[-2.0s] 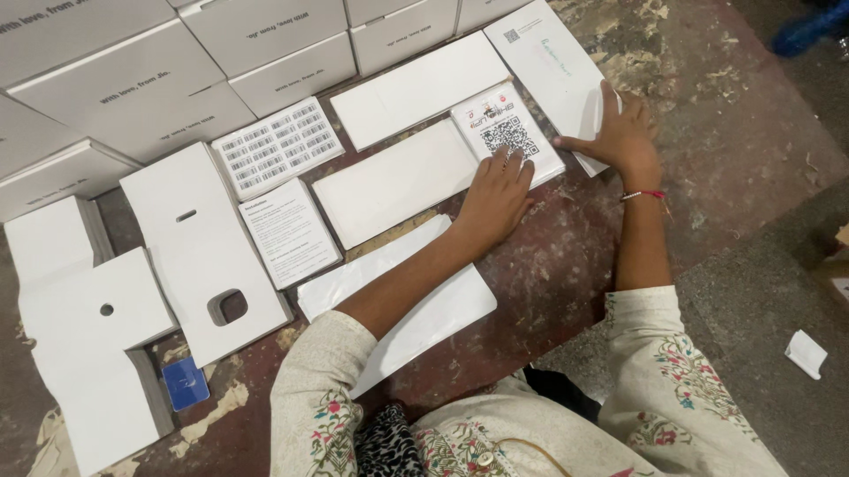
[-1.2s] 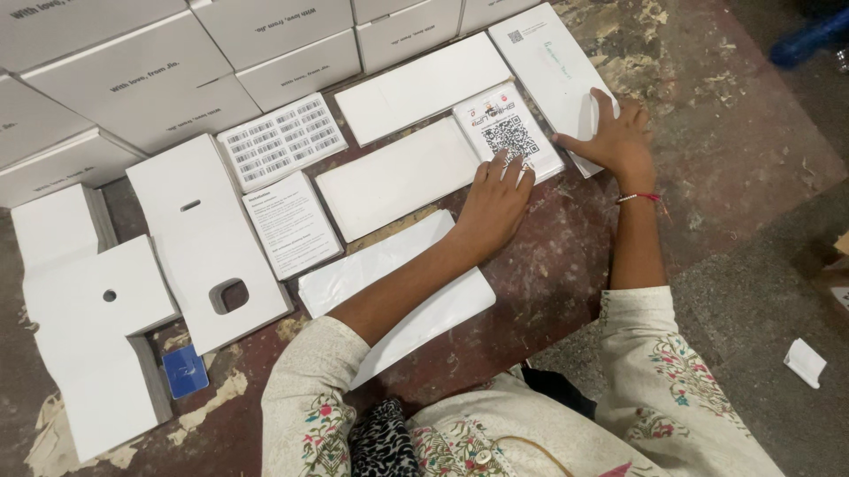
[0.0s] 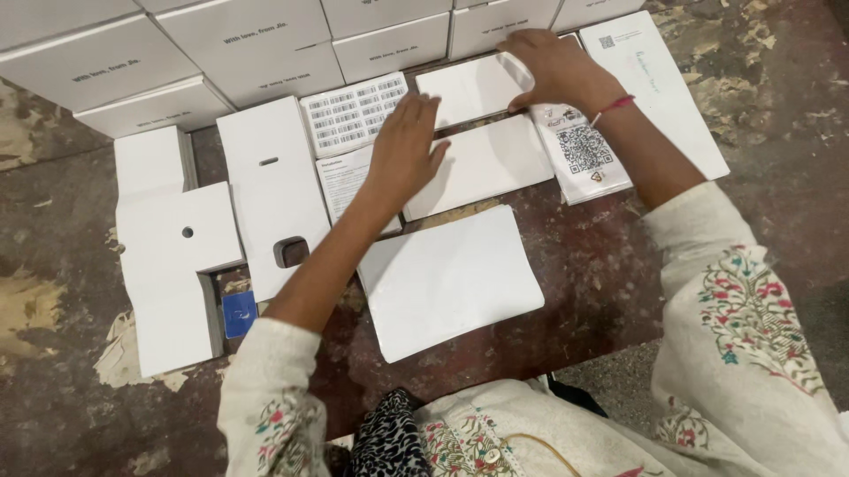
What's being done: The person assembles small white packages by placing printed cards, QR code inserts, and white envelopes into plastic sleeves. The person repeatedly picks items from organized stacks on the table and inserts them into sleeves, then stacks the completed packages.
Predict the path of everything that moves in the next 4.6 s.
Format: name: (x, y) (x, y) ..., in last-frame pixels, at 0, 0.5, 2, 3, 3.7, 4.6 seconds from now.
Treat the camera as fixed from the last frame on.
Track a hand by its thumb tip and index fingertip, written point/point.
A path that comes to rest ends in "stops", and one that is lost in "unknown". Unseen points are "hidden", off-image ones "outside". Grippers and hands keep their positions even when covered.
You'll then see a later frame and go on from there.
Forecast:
stack of long white cards: (478, 86) (475, 91) (500, 89) stops
left hand: (446, 145)/(433, 100) (453, 135)/(437, 62) (216, 153)/(216, 147) (182, 161)/(178, 141) (198, 245)/(166, 209) (385, 321)/(369, 269)
right hand: (513, 111)/(499, 46) (522, 117)/(497, 49) (324, 126)/(318, 123) (288, 134)/(298, 124) (264, 263)/(237, 207) (411, 306)/(396, 268)

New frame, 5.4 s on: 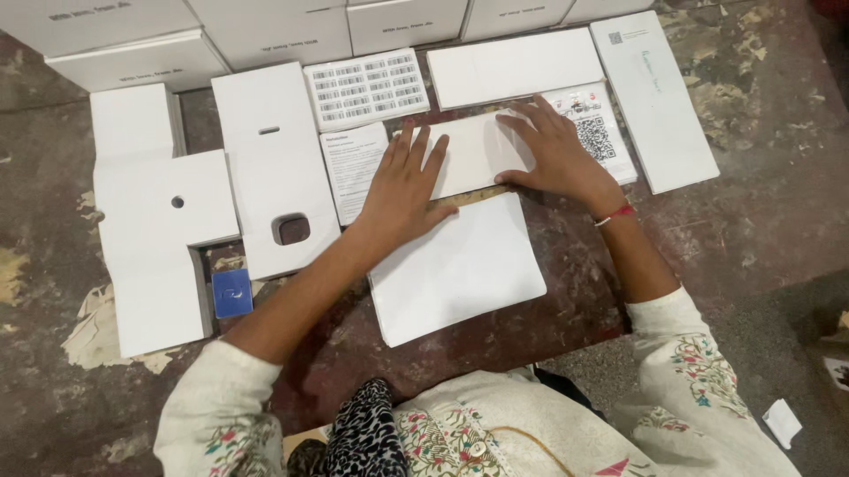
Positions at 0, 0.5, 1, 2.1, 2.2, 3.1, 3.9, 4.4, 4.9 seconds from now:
stack of long white cards: (515, 69) (515, 69) (516, 56) (516, 52) (511, 56) (507, 57) (514, 54) (516, 48) (522, 47)
left hand: (454, 214)/(441, 139) (472, 198)/(459, 115) (496, 108)/(502, 57) (502, 100)/(502, 57) (495, 99)/(490, 39) (442, 95)/(436, 48) (459, 50)/(405, 32) (437, 76)/(425, 43) (433, 89)/(432, 46)
right hand: (494, 182)/(498, 117) (532, 144)/(553, 93) (551, 158)/(598, 96) (614, 72)/(620, 57) (604, 63)/(605, 56) (599, 44)/(601, 52) (585, 52)/(602, 42) (597, 48)/(612, 37) (600, 51)/(613, 49)

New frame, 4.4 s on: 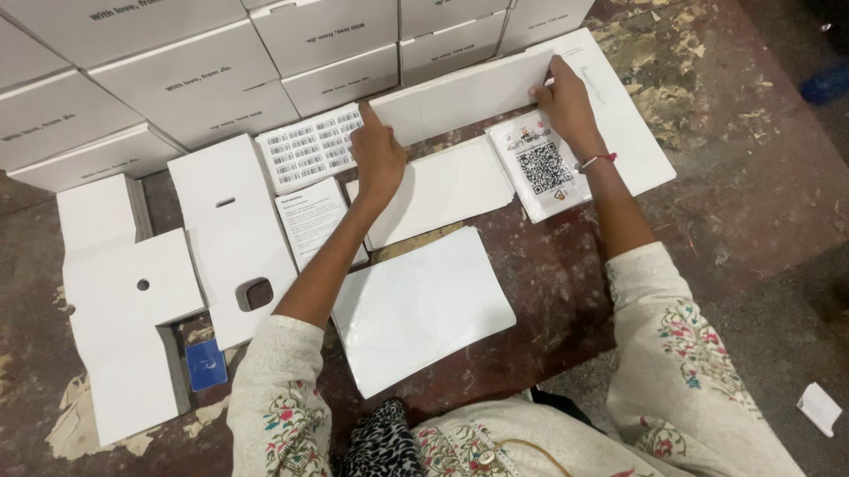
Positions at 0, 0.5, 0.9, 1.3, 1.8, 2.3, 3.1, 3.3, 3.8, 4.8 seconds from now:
stack of white envelopes with green writing: (613, 113) (613, 113) (613, 113) (613, 113) (613, 113) (613, 113) (602, 115) (600, 115) (596, 115) (614, 100)
left hand: (388, 135)/(372, 108) (385, 149)/(378, 111) (387, 136)/(371, 111) (389, 129)/(365, 108) (384, 119)/(373, 116) (378, 122)/(373, 121) (418, 120)/(418, 100) (535, 142)/(550, 132) (568, 167)/(570, 156) (556, 165)/(563, 157)
right hand: (535, 90)/(547, 78) (537, 93)/(549, 90) (539, 90)/(545, 72) (535, 95)/(542, 78) (531, 92)/(540, 82) (529, 91)/(537, 83) (582, 92)/(621, 68) (597, 109)/(629, 108) (608, 96)/(632, 106) (605, 99)/(632, 88)

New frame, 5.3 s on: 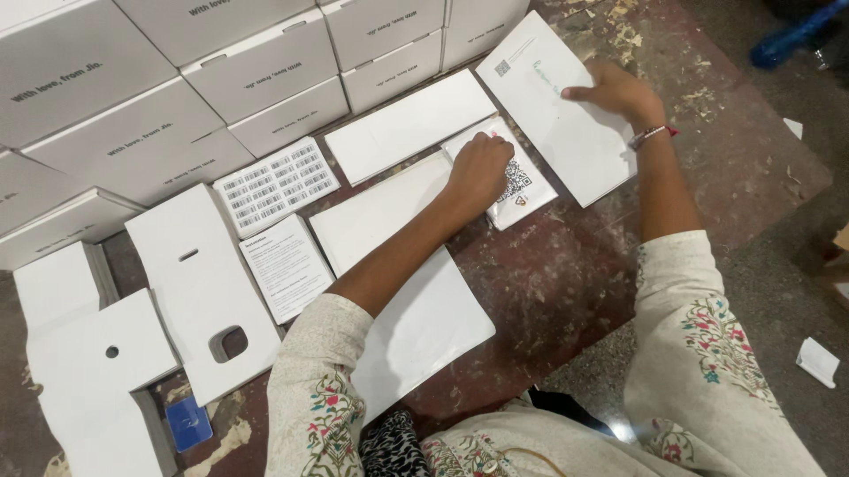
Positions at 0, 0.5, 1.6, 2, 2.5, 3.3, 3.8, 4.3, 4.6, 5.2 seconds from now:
stack of white envelopes with green writing: (560, 109) (549, 116) (533, 140) stops
left hand: (491, 168)/(500, 165) (484, 179)/(494, 173) (328, 405)/(286, 379) (320, 398)/(277, 371) (354, 390)/(304, 364) (364, 363)/(328, 310) (348, 348)/(322, 306) (280, 320)/(272, 282) (279, 319)/(271, 279) (271, 341)/(265, 298)
right hand: (564, 95)/(572, 87) (555, 103)/(571, 83) (434, 298)/(450, 266) (433, 286)/(450, 271) (406, 315)/(414, 262) (394, 340)/(371, 280) (364, 318)/(349, 274) (267, 242)/(255, 243) (268, 243)/(256, 244) (316, 281)/(301, 257)

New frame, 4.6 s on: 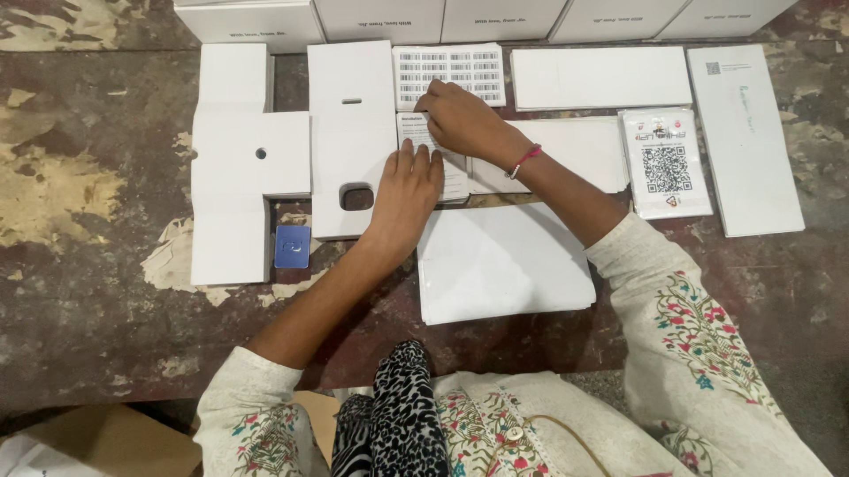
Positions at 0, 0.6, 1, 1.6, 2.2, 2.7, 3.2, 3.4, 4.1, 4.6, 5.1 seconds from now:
stack of glossy white plastic sleeves: (505, 262) (505, 262) (502, 263) (505, 269) (511, 278) (520, 265) (535, 267) (539, 279) (524, 287) (519, 279) (523, 271)
left hand: (417, 190)/(431, 150) (416, 202)/(435, 160) (479, 262)/(491, 201) (473, 247)/(486, 212) (473, 259)/(483, 226) (477, 266)/(483, 239) (463, 280)/(462, 269) (465, 287)/(459, 273) (462, 293)/(447, 275) (450, 284)/(440, 270) (454, 290)/(449, 256)
right hand: (435, 119)/(423, 114) (485, 167)/(481, 140) (511, 261)/(514, 196) (515, 270)/(525, 206) (524, 269)/(535, 234) (560, 268)/(580, 243) (588, 272)/(589, 253) (596, 269)/(597, 258) (575, 272)/(584, 258) (574, 279)/(575, 260) (570, 267)/(574, 255)

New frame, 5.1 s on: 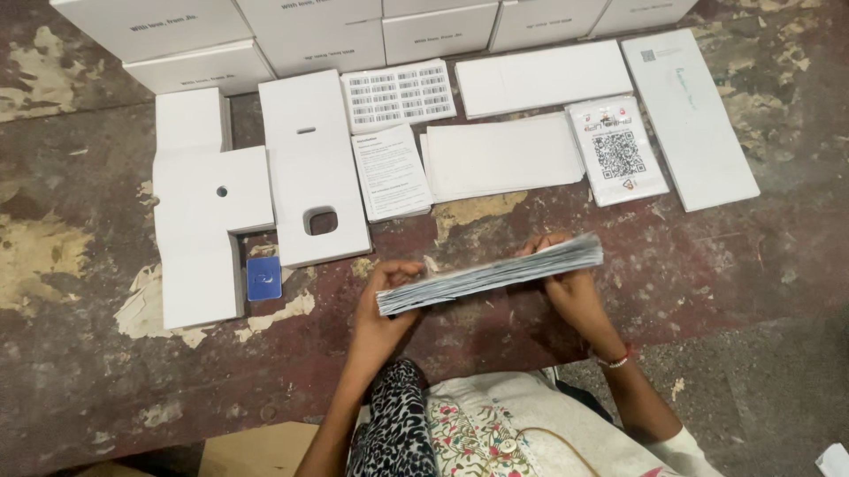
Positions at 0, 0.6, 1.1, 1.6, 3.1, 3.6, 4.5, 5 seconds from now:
left hand: (424, 304)/(413, 272) (427, 297)/(415, 283) (417, 284)/(408, 270) (441, 298)/(415, 268) (392, 224)/(386, 183) (375, 218)/(382, 187) stops
right hand: (535, 267)/(537, 254) (548, 273)/(542, 254) (540, 263)/(535, 255) (539, 266)/(556, 230) (426, 177)/(425, 146) (425, 196)/(421, 157) (397, 134)/(380, 132) (397, 136)/(379, 131)

